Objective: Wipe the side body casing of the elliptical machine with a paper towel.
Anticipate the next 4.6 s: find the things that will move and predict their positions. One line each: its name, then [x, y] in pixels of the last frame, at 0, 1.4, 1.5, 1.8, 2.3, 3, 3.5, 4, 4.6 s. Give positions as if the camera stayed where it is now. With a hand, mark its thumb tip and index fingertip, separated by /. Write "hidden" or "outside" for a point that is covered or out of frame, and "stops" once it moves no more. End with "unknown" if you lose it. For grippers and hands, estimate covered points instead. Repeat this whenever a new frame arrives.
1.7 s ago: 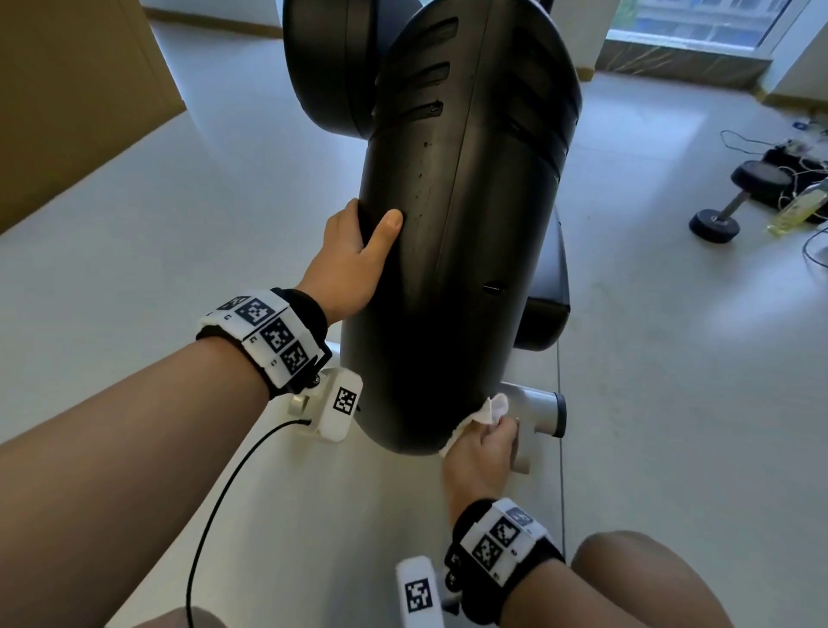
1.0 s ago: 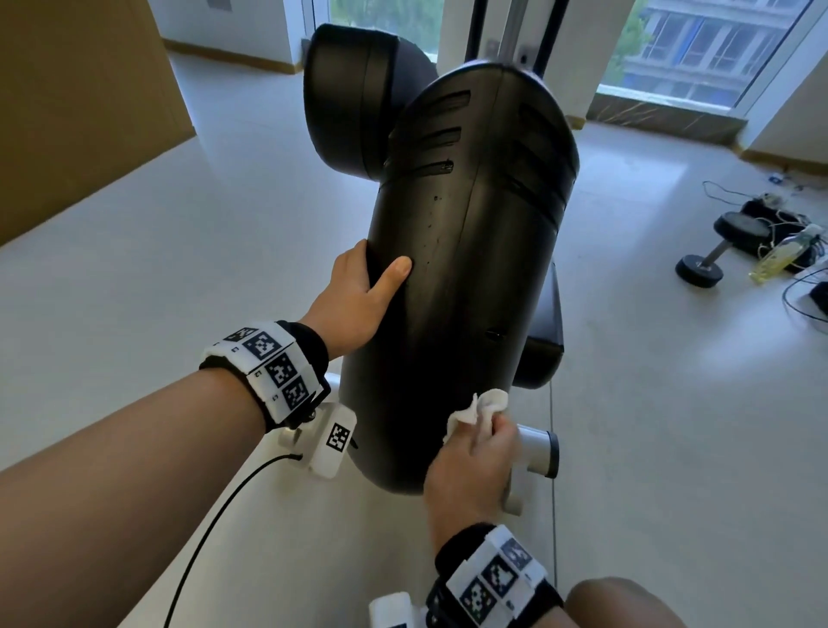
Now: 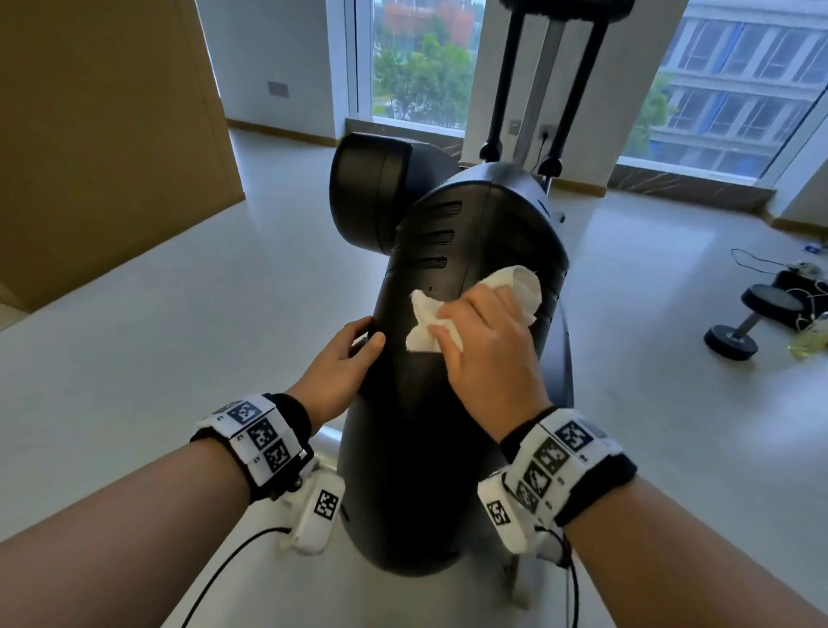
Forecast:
white paper towel: [463, 311] [464, 285] [458, 292] [446, 284] [424, 326] [433, 282] [427, 291] [434, 268] [398, 267]
left hand: [378, 332]/[375, 314] [401, 201]/[410, 190] [414, 201]/[431, 182] [413, 205]/[441, 182] [411, 213]/[437, 181] [412, 211]/[439, 182] [411, 210]/[441, 182] [408, 210]/[444, 186] [417, 216]/[449, 187]
right hand: [440, 328]/[445, 319] [439, 300]/[448, 292] [439, 306]/[445, 301] [439, 289]/[448, 286] [417, 333]/[427, 329] [421, 285]/[425, 284] [410, 295]/[414, 290] [428, 269]/[435, 268] [393, 267]/[392, 271]

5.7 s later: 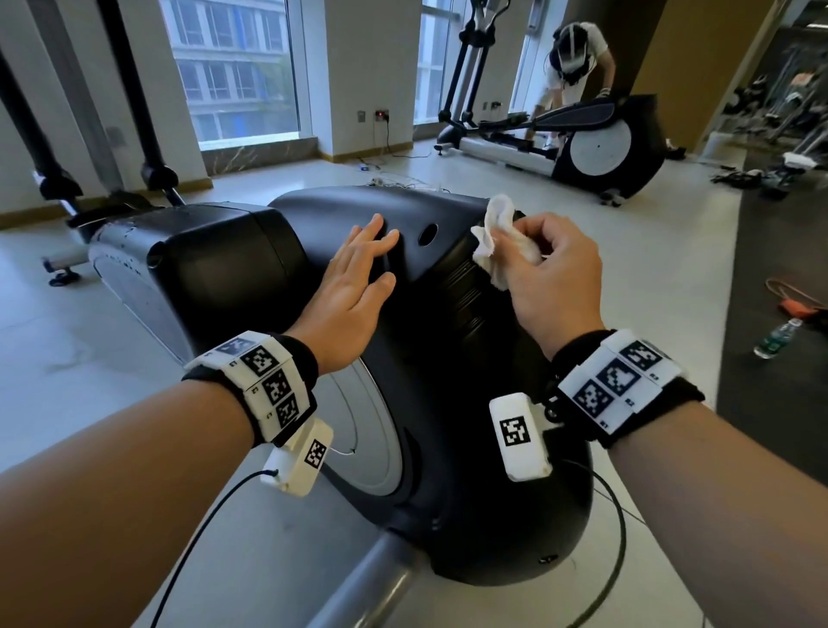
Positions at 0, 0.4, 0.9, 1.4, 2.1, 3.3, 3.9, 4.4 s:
white paper towel: [501, 240] [454, 280] [468, 298] [503, 411] [525, 405] [570, 557] [552, 445] [480, 428]
left hand: [386, 274]/[397, 232] [387, 275]/[398, 232] [387, 280]/[398, 234] [426, 292]/[397, 233] [420, 297]/[386, 241] [417, 299]/[384, 246] stops
right hand: [494, 227]/[507, 240] [441, 283]/[458, 285] [453, 300]/[473, 299] [485, 430]/[495, 423] [514, 405]/[539, 413] [536, 541]/[533, 540] [561, 442]/[550, 464] [459, 458]/[473, 455]

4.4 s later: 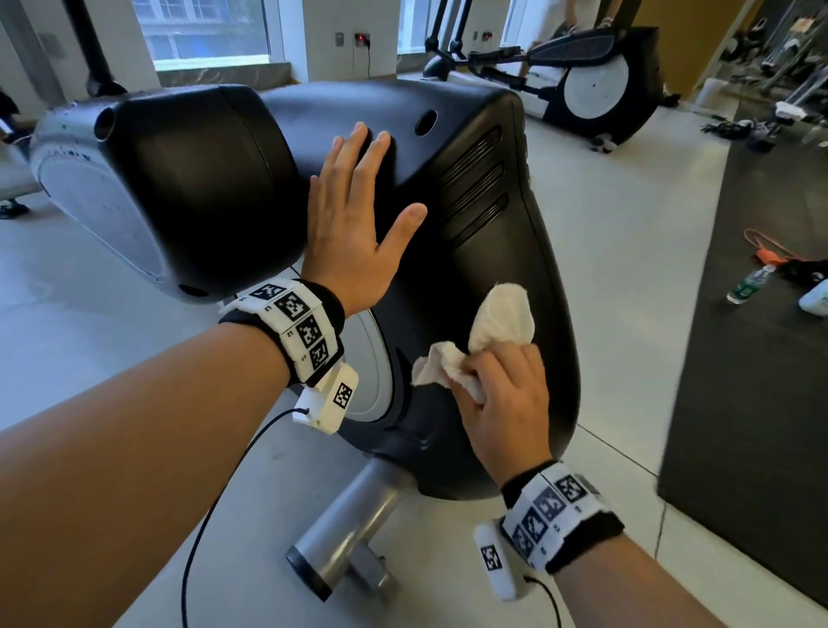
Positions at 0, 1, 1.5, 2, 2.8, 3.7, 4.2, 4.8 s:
white paper towel: [476, 343] [461, 416] [461, 422] [451, 401] [354, 488] [352, 484] [351, 483] [337, 485]
right hand: [454, 373]/[468, 370] [467, 452]/[443, 424] [469, 458]/[451, 432] [463, 434]/[443, 409] [357, 489]/[360, 478] [361, 494]/[351, 492] [360, 495]/[356, 476] [352, 477]/[343, 470]

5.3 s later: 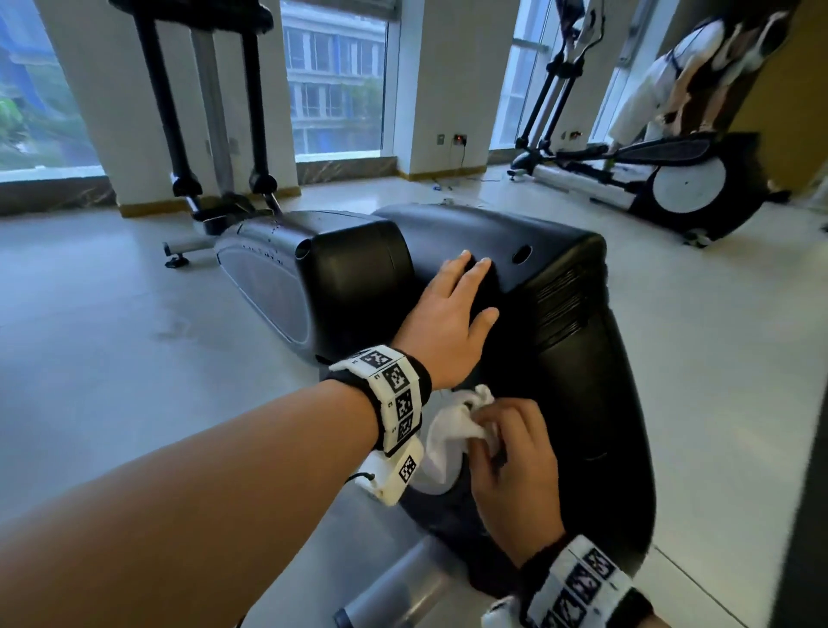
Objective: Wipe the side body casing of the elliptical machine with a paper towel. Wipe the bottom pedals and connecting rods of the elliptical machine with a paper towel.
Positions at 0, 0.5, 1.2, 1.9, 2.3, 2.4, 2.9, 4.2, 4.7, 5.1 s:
white paper towel: [455, 430] [473, 282] [452, 231] [419, 210] [339, 211] [346, 207] [332, 214] [320, 224] [267, 223] [303, 212]
left hand: [492, 308]/[481, 259] [395, 245]/[388, 233] [372, 251]/[351, 226] [331, 205]/[337, 210] [312, 224]/[323, 219] [313, 223]/[322, 218] [306, 221]/[322, 215] [265, 216]/[287, 216] stops
right hand: [473, 438]/[475, 421] [490, 275]/[484, 268] [470, 244]/[456, 246] [440, 209]/[425, 203] [358, 217]/[356, 208] [373, 221]/[364, 199] [360, 229]/[348, 207] [326, 231]/[332, 224] [263, 238]/[276, 221] [311, 222]/[322, 208]

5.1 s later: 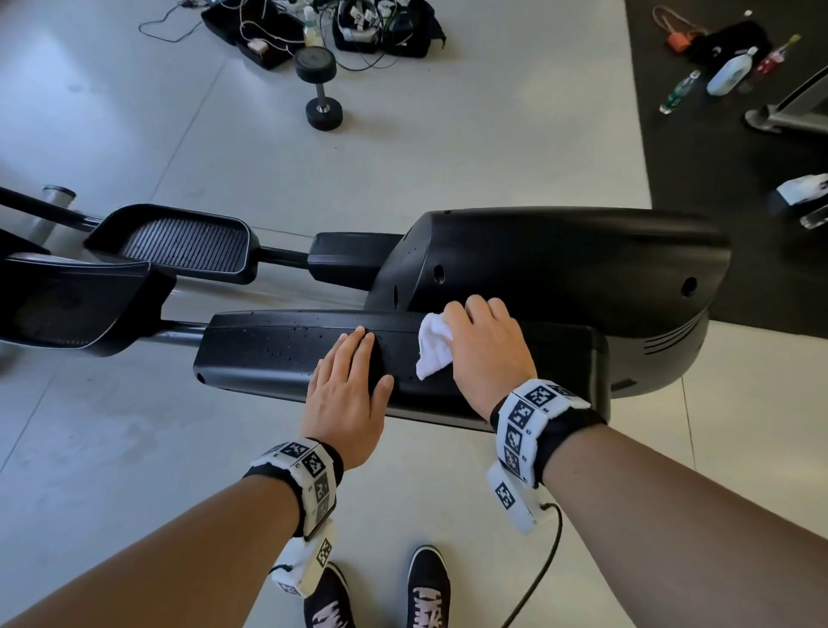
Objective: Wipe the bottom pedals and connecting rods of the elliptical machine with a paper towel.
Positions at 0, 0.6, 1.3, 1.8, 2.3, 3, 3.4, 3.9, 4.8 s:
white paper towel: [435, 343] [445, 340] [498, 360] [455, 399] [493, 357] [471, 375] [418, 388] [348, 369] [327, 369]
left hand: [385, 375]/[367, 336] [383, 375]/[367, 336] [384, 377]/[370, 338] [381, 377]/[368, 338] [383, 377]/[368, 337] [384, 378]/[369, 336] [363, 376]/[363, 335] [206, 350]/[203, 337] [229, 360]/[209, 338]
right hand: [471, 356]/[453, 326] [480, 353]/[462, 322] [538, 377]/[519, 348] [496, 417]/[472, 388] [529, 381]/[519, 350] [514, 396]/[494, 366] [457, 413]/[437, 380] [368, 398]/[367, 366] [352, 378]/[350, 366]

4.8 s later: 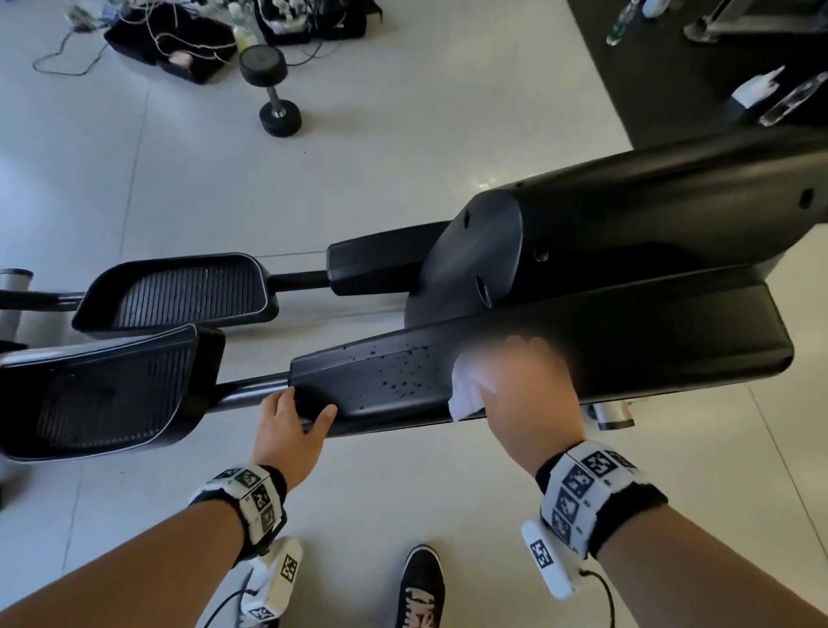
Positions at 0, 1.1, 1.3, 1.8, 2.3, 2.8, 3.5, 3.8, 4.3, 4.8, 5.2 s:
white paper towel: [467, 386] [361, 407] [395, 398] [344, 402] [425, 364] [313, 391] [292, 373] [296, 422] [334, 357] [299, 371] [335, 405]
left hand: [330, 407]/[291, 389] [309, 401]/[287, 369] [299, 396]/[287, 368] [301, 398]/[289, 370] [301, 396]/[290, 369] [284, 401]/[289, 369] [274, 403]/[282, 371] stops
right hand: [498, 387]/[495, 375] [388, 418]/[380, 403] [422, 405]/[418, 393] [367, 403]/[362, 393] [454, 383]/[447, 359] [334, 393]/[326, 374] [308, 371]/[306, 359] [318, 425]/[310, 414] [356, 363]/[350, 347] [303, 389]/[299, 355] [337, 451]/[323, 410]

